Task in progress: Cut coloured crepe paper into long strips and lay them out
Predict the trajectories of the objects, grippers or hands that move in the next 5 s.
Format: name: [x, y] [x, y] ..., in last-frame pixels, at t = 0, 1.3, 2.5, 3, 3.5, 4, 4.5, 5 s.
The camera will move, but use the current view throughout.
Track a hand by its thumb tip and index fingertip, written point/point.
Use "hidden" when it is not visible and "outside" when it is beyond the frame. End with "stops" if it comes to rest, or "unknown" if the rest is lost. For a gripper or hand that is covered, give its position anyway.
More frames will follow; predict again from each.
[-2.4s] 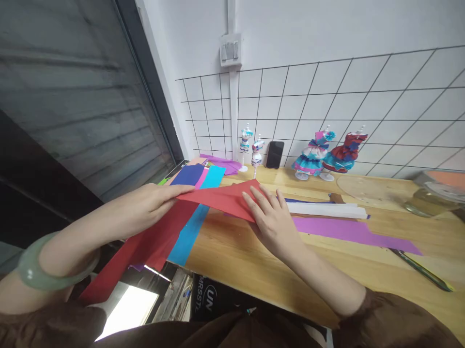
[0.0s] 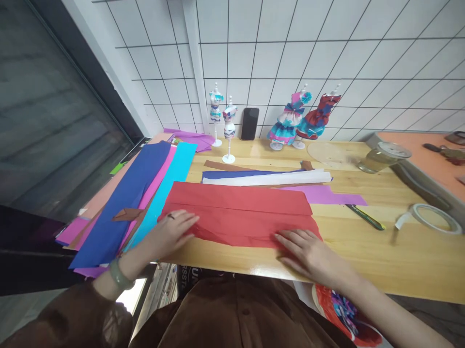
left hand: [189, 230]/[198, 216] [172, 217]/[170, 215] [172, 214]/[167, 200] [172, 214]/[168, 200] [173, 214]/[169, 200] [172, 213]/[171, 200] [235, 247]/[237, 223] [247, 254]/[244, 228]
right hand: [285, 254]/[275, 236] [316, 232]/[311, 233] [311, 229]/[312, 231] [314, 231]/[313, 233] [312, 232]/[314, 229] [296, 238]/[271, 228] [294, 240]/[270, 228] [265, 247]/[253, 227]

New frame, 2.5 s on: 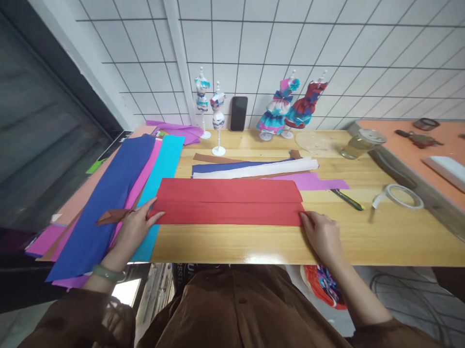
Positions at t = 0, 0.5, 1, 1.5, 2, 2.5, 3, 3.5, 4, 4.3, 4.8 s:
left hand: [162, 213]/[156, 198] [163, 212]/[157, 198] [163, 212]/[157, 198] [162, 211]/[160, 197] [231, 239]/[231, 216] [243, 245]/[238, 220] [223, 238]/[218, 216] [185, 234]/[171, 217] [207, 236]/[195, 212] [197, 234]/[186, 212] [201, 232]/[188, 210]
right hand: [302, 216]/[302, 217] [304, 218]/[303, 218] [303, 218]/[304, 215] [288, 225]/[265, 217] [287, 227]/[263, 218] [259, 236]/[247, 218] [253, 246]/[255, 219] [284, 242]/[288, 217] [257, 240]/[262, 211] [259, 250]/[263, 220] [292, 192]/[288, 187]

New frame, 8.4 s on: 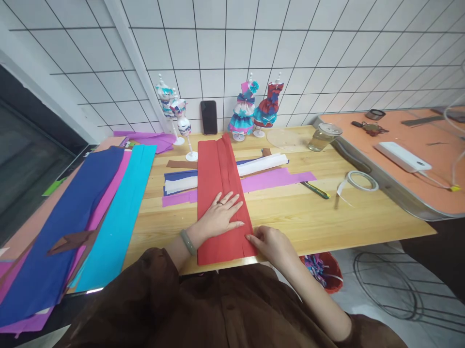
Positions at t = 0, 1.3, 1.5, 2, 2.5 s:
red crepe paper sheet: [221, 193] [220, 183] stops
yellow and black thread snips: [315, 189] [307, 203] [311, 214] [273, 227] [271, 228]
right hand: [249, 234]/[257, 243] [318, 211]/[313, 210] [317, 218]/[310, 219] [265, 230]/[266, 235] [264, 232]/[265, 238]

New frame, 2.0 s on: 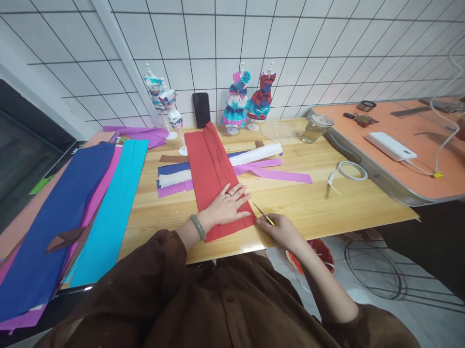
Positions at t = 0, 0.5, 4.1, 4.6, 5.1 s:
left hand: [250, 216]/[251, 195] [244, 218]/[247, 200] [231, 270]/[231, 259] unknown

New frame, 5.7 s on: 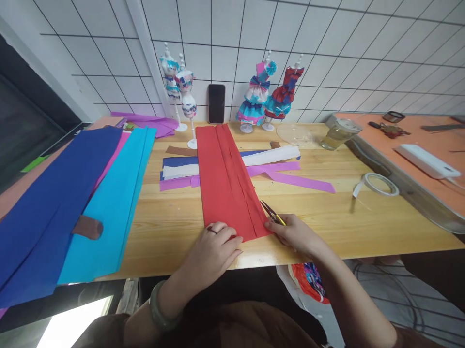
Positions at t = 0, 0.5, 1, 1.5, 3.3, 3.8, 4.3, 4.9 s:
red crepe paper sheet: [226, 180] [225, 182] [225, 186] [225, 185] [248, 226] [176, 178] [180, 189] [179, 185]
yellow and black thread snips: [274, 215] [274, 217] [274, 217] [277, 219] [343, 233] [258, 192] [239, 189] [244, 187]
left hand: [240, 251]/[243, 242] [251, 216]/[252, 212] [253, 181]/[245, 164] [257, 186]/[254, 167] [217, 206]/[209, 189] [133, 163]/[119, 146] [138, 172]/[123, 157] [226, 183]/[225, 187]
right hand: [264, 223]/[276, 232] [263, 222]/[266, 230] [263, 221]/[269, 231] [267, 224]/[272, 234] [325, 236]/[323, 242] [246, 197]/[248, 202] [231, 195]/[233, 196] [233, 193]/[235, 190]

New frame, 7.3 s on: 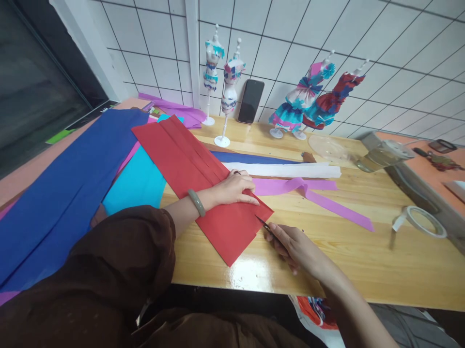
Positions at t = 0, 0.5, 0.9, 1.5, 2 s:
yellow and black thread snips: [267, 227] [267, 228] [266, 226] [260, 220] [260, 219]
right hand: [269, 223]/[269, 241] [271, 225]/[270, 244] [267, 222]/[266, 241] [259, 214]/[269, 235] [260, 216]/[270, 236]

